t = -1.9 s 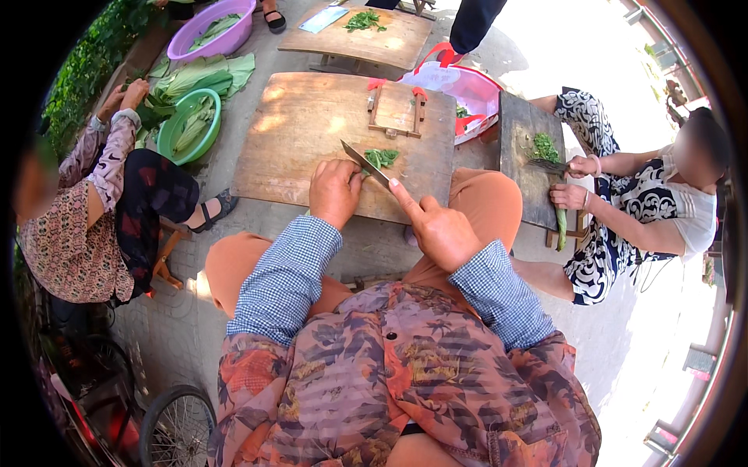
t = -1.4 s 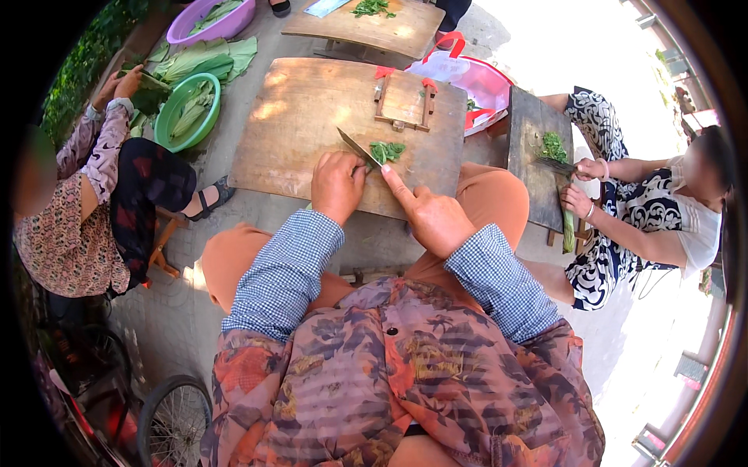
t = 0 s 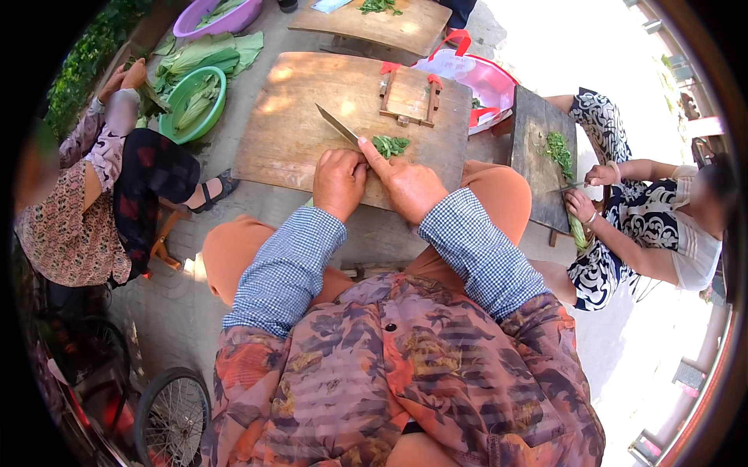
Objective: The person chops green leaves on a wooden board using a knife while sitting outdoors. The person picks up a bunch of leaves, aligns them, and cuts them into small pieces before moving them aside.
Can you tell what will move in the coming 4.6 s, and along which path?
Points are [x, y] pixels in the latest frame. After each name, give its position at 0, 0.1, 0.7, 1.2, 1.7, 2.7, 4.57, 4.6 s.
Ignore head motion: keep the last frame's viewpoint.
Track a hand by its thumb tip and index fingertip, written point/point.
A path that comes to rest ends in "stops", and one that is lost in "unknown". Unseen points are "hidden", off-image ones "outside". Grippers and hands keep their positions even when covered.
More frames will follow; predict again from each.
cleaver with black handle: [346, 133] [343, 130] [376, 152] [379, 166] [344, 136] [358, 153] [370, 158] [370, 159]
bunch of green leafy stalks: [337, 182] [336, 182] [357, 166] [337, 184] [330, 187] hidden [335, 183] [335, 183]
left hand: [364, 165]/[363, 160] [363, 165]/[363, 160] [362, 163]/[358, 159] [363, 166]/[360, 163] [361, 170]/[361, 164] [346, 166]/[346, 162] [357, 170]/[356, 164] [357, 170]/[356, 164]
right hand: [394, 184]/[368, 142] [388, 175]/[365, 134] [420, 199]/[396, 155] [431, 222]/[401, 176] [389, 180]/[364, 141] [398, 206]/[374, 164] [399, 196]/[404, 187] [399, 196]/[404, 187]

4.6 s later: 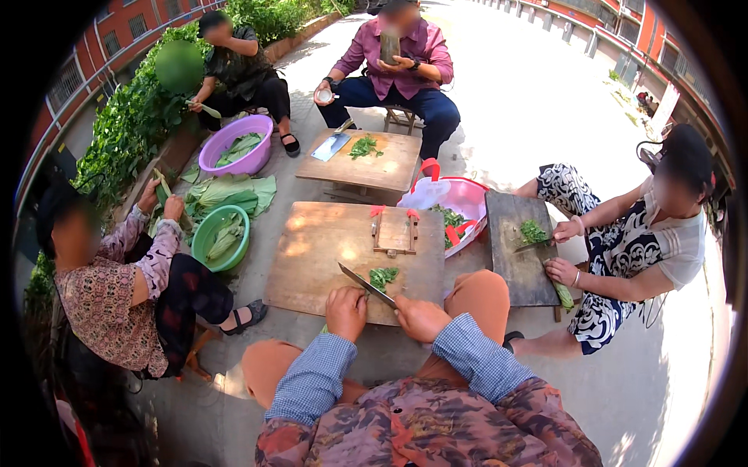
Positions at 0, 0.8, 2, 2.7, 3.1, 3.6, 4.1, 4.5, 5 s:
cleaver with black handle: [372, 288] [372, 289] [371, 290] [372, 290] [372, 279] [370, 283] [371, 263] [380, 263] [382, 266]
right hand: [398, 314]/[401, 307] [399, 314]/[402, 307] [398, 315]/[402, 310] [398, 315]/[401, 309] [395, 306]/[396, 295] [398, 309]/[399, 301] [397, 297]/[393, 275] [403, 291]/[396, 273] [393, 336]/[386, 308]

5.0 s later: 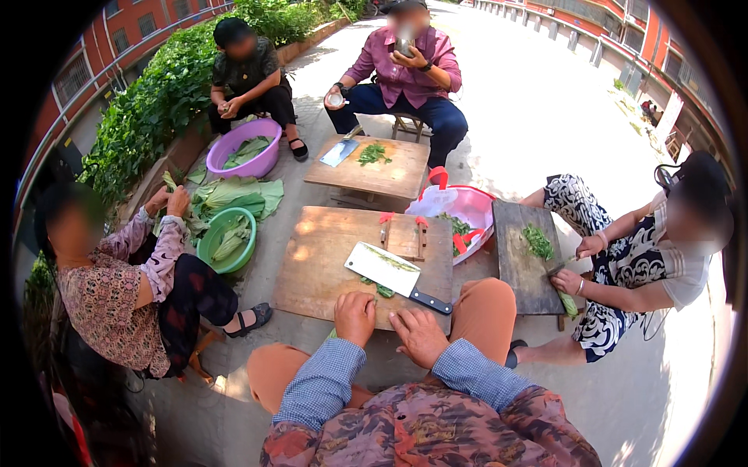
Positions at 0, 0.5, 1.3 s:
right hand: [400, 342]/[393, 314] [409, 326]/[394, 307] [422, 303]/[417, 275]

